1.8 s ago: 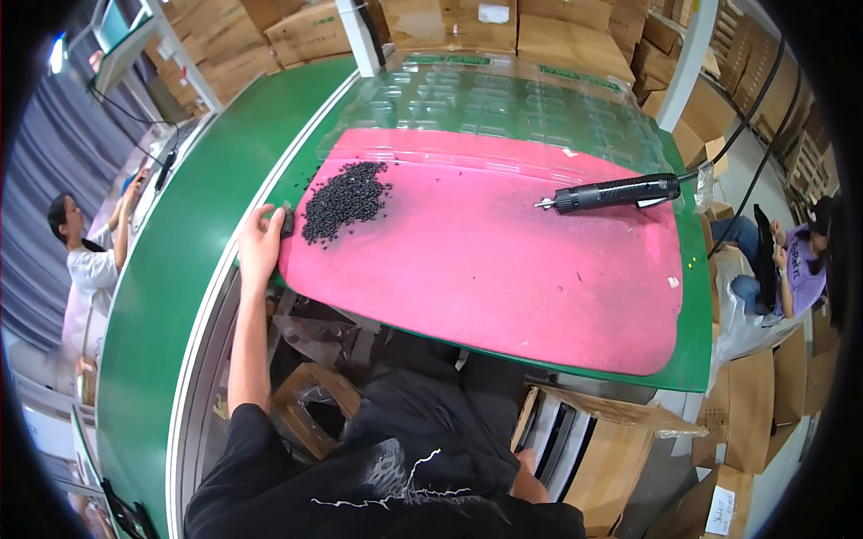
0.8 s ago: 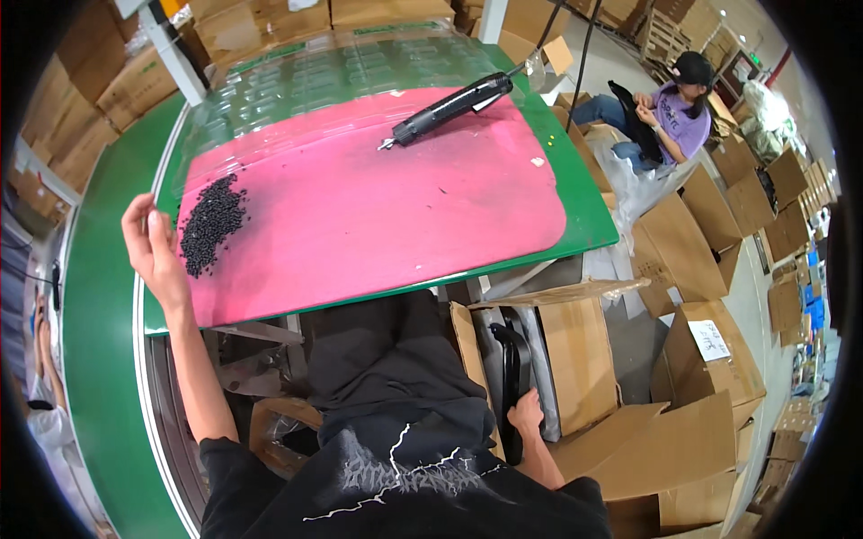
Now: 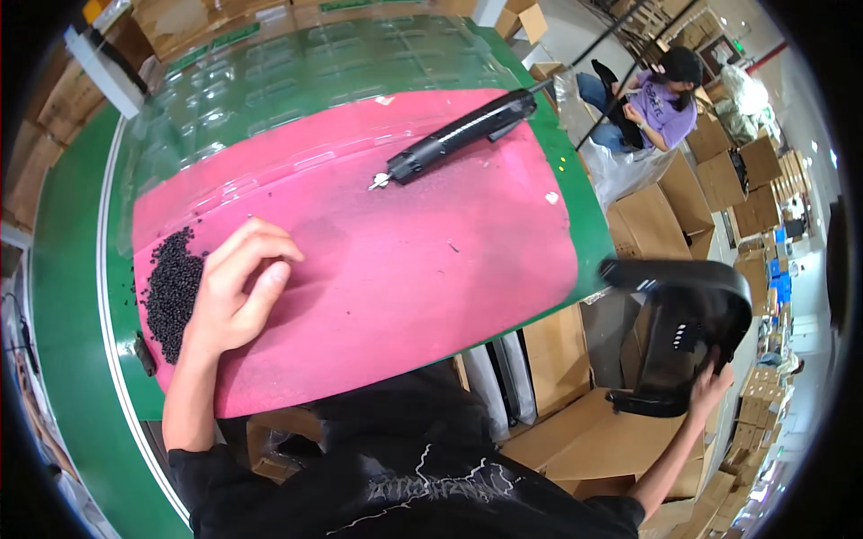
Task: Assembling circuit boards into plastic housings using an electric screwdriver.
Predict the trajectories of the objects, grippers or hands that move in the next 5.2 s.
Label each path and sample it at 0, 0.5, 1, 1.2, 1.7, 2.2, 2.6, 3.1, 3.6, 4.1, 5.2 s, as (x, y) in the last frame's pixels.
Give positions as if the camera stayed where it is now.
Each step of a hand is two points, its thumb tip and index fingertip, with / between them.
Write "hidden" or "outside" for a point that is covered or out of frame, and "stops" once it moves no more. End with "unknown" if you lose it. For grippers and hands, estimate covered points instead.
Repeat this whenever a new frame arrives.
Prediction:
black electric screwdriver: (461, 136) (461, 136) (461, 136) (461, 136) (461, 136) (461, 136) (461, 136) (461, 136) (461, 136) (461, 136) (436, 93)
glossy black plastic housing: (684, 334) (430, 297) (406, 283) (407, 282) (389, 281) (378, 278) stops
green circuit board: (345, 4) (345, 4) (345, 4) (345, 4) outside (276, 243) (322, 274) (357, 294) (354, 271) stops
left hand: (285, 268)/(290, 255) (286, 286)/(294, 251) (260, 274)/(276, 234) (261, 271)/(276, 232) (242, 273)/(258, 245) (282, 269)/(277, 204) (313, 311)/(304, 230) (316, 335)/(309, 273) (317, 324)/(307, 256) (318, 322)/(307, 254) (205, 252)/(210, 241)
right hand: (711, 353)/(716, 340) (374, 228)/(385, 192) (385, 28)/(380, 20) (382, 27)/(368, 16) (381, 23)/outside (380, 223)/(309, 179) (389, 248)/(388, 223) (423, 318)/(412, 247) (418, 286)/(402, 227) (420, 282)/(402, 225) (422, 70)/(427, 59)

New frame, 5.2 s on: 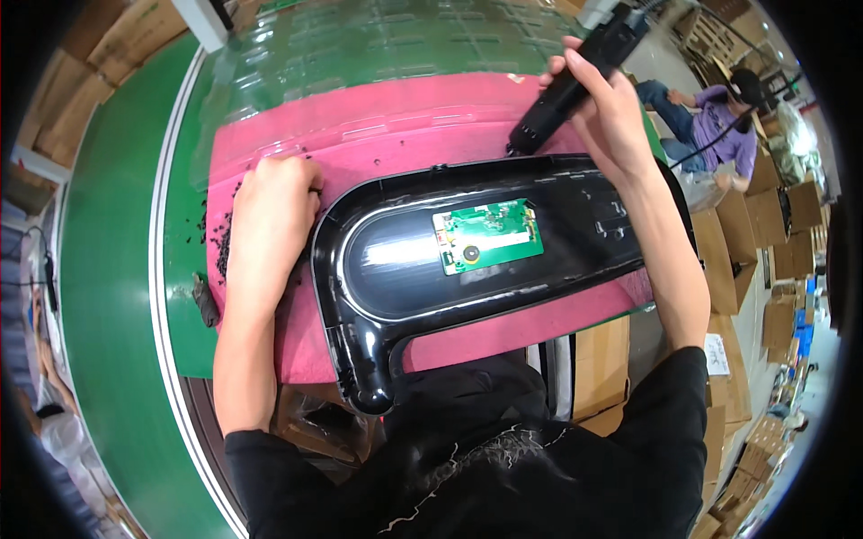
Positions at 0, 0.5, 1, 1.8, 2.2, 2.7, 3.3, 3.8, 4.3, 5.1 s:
black electric screwdriver: (574, 82) (614, 156) (639, 229) (652, 158) (635, 151) (627, 143) (637, 253) (626, 163) (588, 117) (637, 197)
left hand: (307, 191)/(313, 181) (432, 226)/(439, 207) (445, 249)/(441, 234) (444, 254)/(445, 241) (446, 267)/(444, 252) (441, 258)/(434, 251) (460, 265)/(464, 246) (429, 221)/(415, 221) (422, 228)/(417, 219) (446, 252)/(445, 235)
right hand: (578, 58)/(574, 49) (728, 111)/(660, 67) (793, 266)/(739, 144) (674, 141)/(624, 114) (635, 122)/(598, 109) (594, 107)/(571, 102) (768, 304)/(713, 175) (689, 185)/(572, 111) (534, 136)/(473, 115) (726, 258)/(599, 157)

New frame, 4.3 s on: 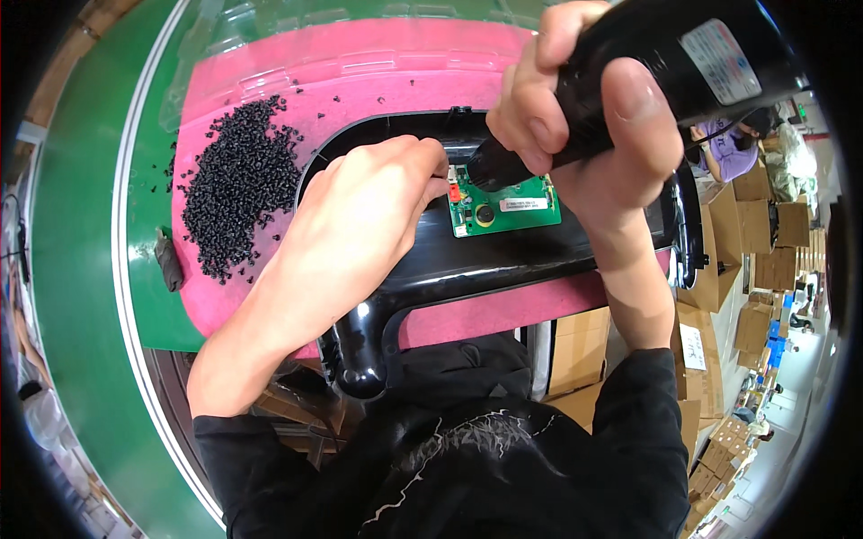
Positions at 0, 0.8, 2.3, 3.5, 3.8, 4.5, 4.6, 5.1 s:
black electric screwdriver: (620, 88) (673, 187) (665, 193) (692, 173) (679, 151) (625, 100) (619, 95) (619, 95)
glossy black plastic housing: (510, 209) (510, 209) (510, 209) (510, 209) (510, 209) (463, 78) (56, 166) (65, 338)
green circuit board: (503, 201) (503, 201) (503, 201) (503, 201) (503, 201) (364, 207) (47, 194) hidden
left hand: (432, 180)/(427, 170) (461, 211)/(461, 191) (449, 220)/(443, 198) (447, 205)/(460, 168) (397, 145)/(405, 100) (134, 240)/(107, 195) (19, 292)/(13, 292) unknown
right hand: (645, 81)/(543, 43) (799, 271)/(713, 129) (717, 256)/(598, 109) (750, 197)/(677, 125) (742, 126)/(679, 96) (679, 302)/(684, 305) (606, 312)/(610, 310) (485, 330)/(474, 335)

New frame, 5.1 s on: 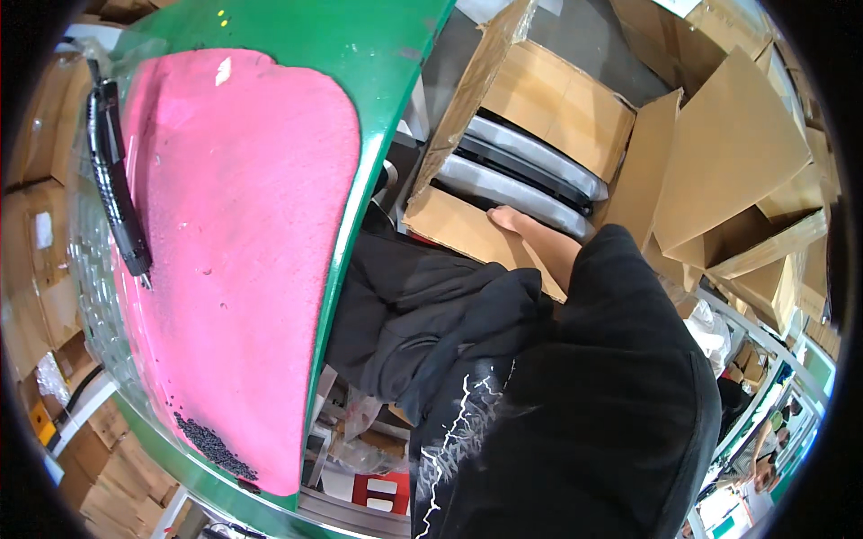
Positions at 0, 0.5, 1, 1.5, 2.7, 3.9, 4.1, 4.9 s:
glossy black plastic housing: (479, 203) (479, 209) (479, 216) (680, 95) (230, 383) (239, 362) stops
green circuit board: hidden hidden hidden hidden (84, 114) (156, 443) (193, 426) (226, 369)
left hand: outside outside outside (163, 506)/(159, 504) (211, 402)/(197, 401) (198, 434)/(138, 442) (234, 430)/(172, 409) (267, 406)/(211, 379)
right hand: (488, 211)/(491, 219) (486, 216)/(488, 224) (486, 220)/(492, 221) (651, 97)/(660, 87) (108, 85)/(100, 92) (113, 399)/(113, 388) (220, 416)/(151, 369) (265, 326)/(199, 313)

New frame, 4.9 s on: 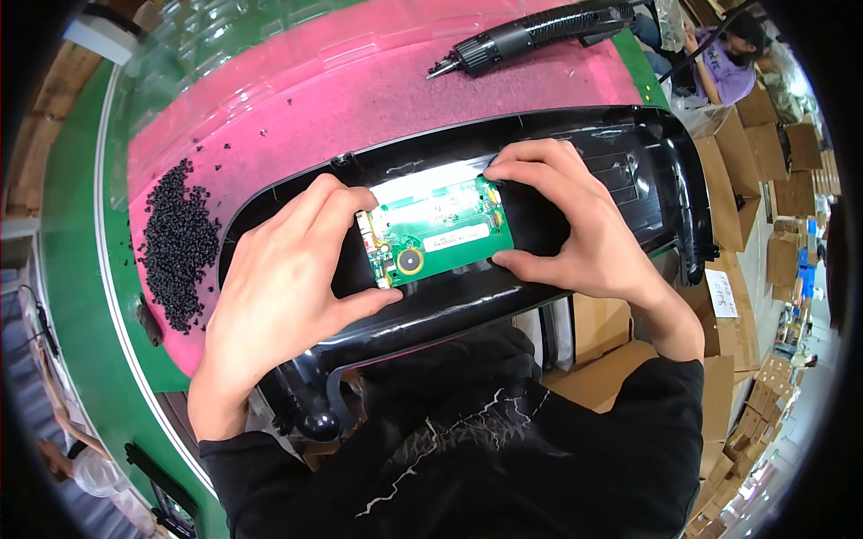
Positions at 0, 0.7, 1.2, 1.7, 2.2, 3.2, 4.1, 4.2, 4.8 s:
black electric screwdriver: (539, 32) (539, 32) (550, 24) outside (602, 60) (688, 197) (582, 309) (571, 317) (586, 338)
left hand: (374, 296)/(364, 208) (370, 288)/(355, 201) (232, 143)/(228, 135) (295, 177)/(280, 163) (329, 220)/(316, 203) (308, 212)/(294, 207) (381, 268)/(371, 249) (376, 266)/(370, 246) (383, 288)/(365, 271)
right hand: (514, 251)/(501, 175) (521, 257)/(503, 153) outside unknown

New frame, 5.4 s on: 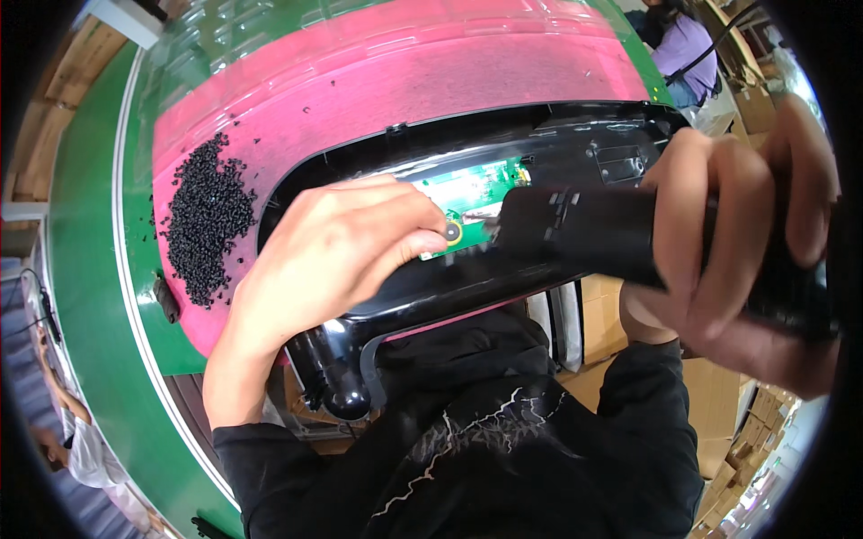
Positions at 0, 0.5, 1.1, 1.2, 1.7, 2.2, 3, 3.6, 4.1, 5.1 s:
black electric screwdriver: (667, 245) (689, 119) (643, 100) (646, 93) (650, 184) (581, 112) (544, 113) (649, 174) (708, 171) (649, 247)
left hand: (433, 253)/(425, 233) (419, 238)/(408, 228) (423, 234)/(407, 229) (418, 231)/(406, 226) (426, 206)/(427, 186) (333, 121)/(317, 145) (362, 170)/(353, 158) (427, 210)/(416, 189) (324, 192)/(338, 162) (414, 235)/(405, 211)
right hand: (791, 342)/(810, 158) (776, 160)/(652, 54) (749, 123)/(604, 45) (742, 99)/(602, 33) unknown

